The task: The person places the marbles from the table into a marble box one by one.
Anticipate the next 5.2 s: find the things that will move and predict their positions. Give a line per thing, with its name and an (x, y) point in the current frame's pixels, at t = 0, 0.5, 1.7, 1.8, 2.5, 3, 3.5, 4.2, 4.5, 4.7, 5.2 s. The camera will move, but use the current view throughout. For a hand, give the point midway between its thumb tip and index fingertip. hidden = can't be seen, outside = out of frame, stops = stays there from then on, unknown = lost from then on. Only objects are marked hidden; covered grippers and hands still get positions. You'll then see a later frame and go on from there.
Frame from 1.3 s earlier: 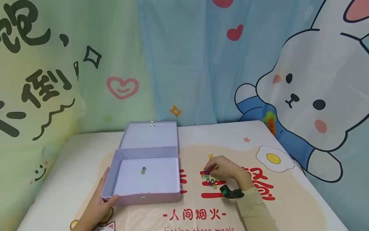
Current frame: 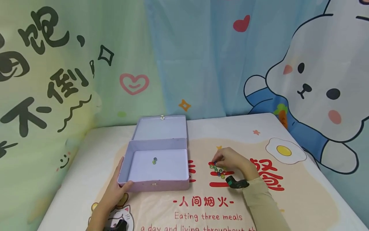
dark blue marble: (214, 164) (214, 162) (209, 154) (206, 154) (187, 160) (180, 165) (170, 162) (161, 155) (159, 152) (158, 150) (155, 151)
right hand: (218, 163) (218, 161) (211, 153) (209, 153) (191, 158) (184, 164) (175, 161) (167, 154) (164, 150) (163, 149) (159, 150)

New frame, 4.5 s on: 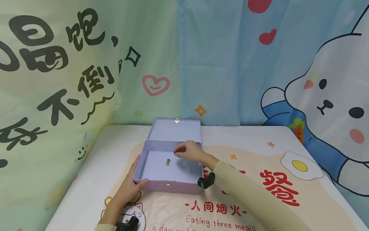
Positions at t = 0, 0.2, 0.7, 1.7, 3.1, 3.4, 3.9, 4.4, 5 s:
right hand: (180, 152) (178, 150) (174, 151) (178, 157) (175, 153) (175, 149) (188, 145) (217, 147) (242, 162)

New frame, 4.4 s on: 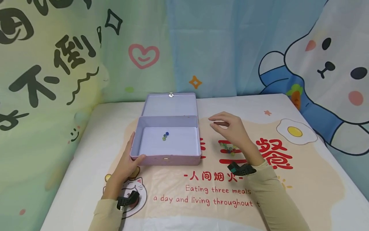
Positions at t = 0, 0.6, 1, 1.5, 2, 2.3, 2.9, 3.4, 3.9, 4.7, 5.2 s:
yellow-green glass marble: (233, 148) (233, 148) (233, 148) (234, 146) (233, 146) (234, 146) (233, 145) (233, 144) (234, 143) (234, 139) (232, 134)
right hand: (213, 122) (238, 136) (237, 142) (237, 145) (235, 146) (236, 146) (235, 144) (235, 143) (237, 141) (236, 138) (234, 134)

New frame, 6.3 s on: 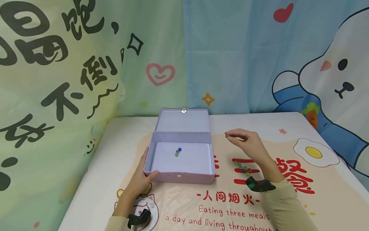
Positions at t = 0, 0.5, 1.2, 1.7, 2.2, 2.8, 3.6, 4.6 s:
yellow-green glass marble: (227, 135) (218, 129) (209, 124) (205, 130) (201, 131) (195, 132) (186, 135) (179, 144)
right hand: (230, 135) (222, 128) (212, 124) (209, 130) (204, 130) (199, 132) (189, 135) (182, 144)

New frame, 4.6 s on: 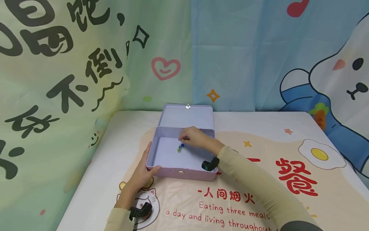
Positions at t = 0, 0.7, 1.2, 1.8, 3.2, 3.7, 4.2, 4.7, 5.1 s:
right hand: (185, 141) (188, 143) (188, 143) (189, 144) (223, 138) (251, 152) (257, 163) (256, 166) (256, 167)

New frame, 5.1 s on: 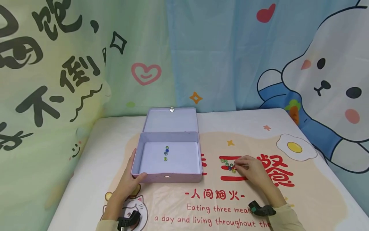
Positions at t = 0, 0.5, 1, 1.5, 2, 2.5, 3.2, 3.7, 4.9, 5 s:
clear glass marble: (235, 167) (235, 166) (235, 161) (232, 155) (225, 151) (219, 149) (214, 148) (212, 145) (197, 144) (195, 144)
right hand: (238, 164) (238, 165) (238, 160) (235, 155) (228, 151) (222, 149) (217, 147) (215, 145) (200, 144) (198, 143)

